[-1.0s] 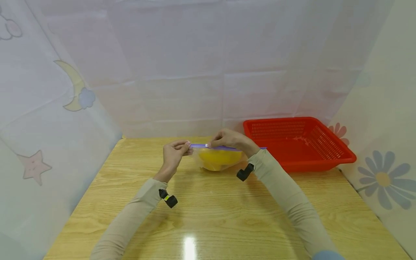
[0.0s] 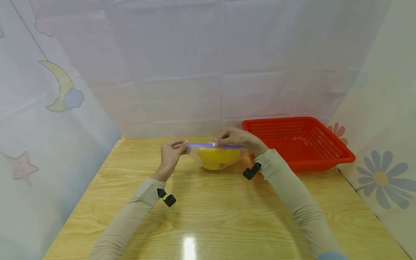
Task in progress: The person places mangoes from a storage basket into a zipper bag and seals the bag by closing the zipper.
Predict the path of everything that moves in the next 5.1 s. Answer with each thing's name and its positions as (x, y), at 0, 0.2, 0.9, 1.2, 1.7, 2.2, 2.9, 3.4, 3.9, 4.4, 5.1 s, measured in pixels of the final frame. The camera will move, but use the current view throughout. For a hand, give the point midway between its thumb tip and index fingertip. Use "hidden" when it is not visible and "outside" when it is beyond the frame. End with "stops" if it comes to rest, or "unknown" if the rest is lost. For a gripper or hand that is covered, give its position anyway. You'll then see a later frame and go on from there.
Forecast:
right hand: (221, 147) (223, 147) (225, 146) (225, 145) (227, 144) (234, 144) (240, 143) (248, 142) (253, 141) (258, 141) (264, 140)

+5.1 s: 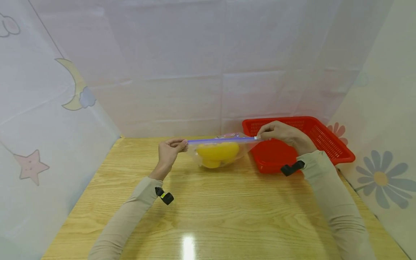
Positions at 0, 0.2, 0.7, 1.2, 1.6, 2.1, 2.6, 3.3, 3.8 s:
clear printed zipper bag with mangoes: (220, 151) (220, 151) (220, 150) (220, 152) (220, 153) (221, 156) (220, 160) (222, 167) hidden
left hand: (190, 140) (190, 140) (191, 141) (190, 143) (189, 145) (188, 154) (189, 163) (192, 178) unknown
right hand: (264, 139) (264, 139) (264, 141) (265, 146) (264, 155) (265, 164) (266, 172) (266, 192) unknown

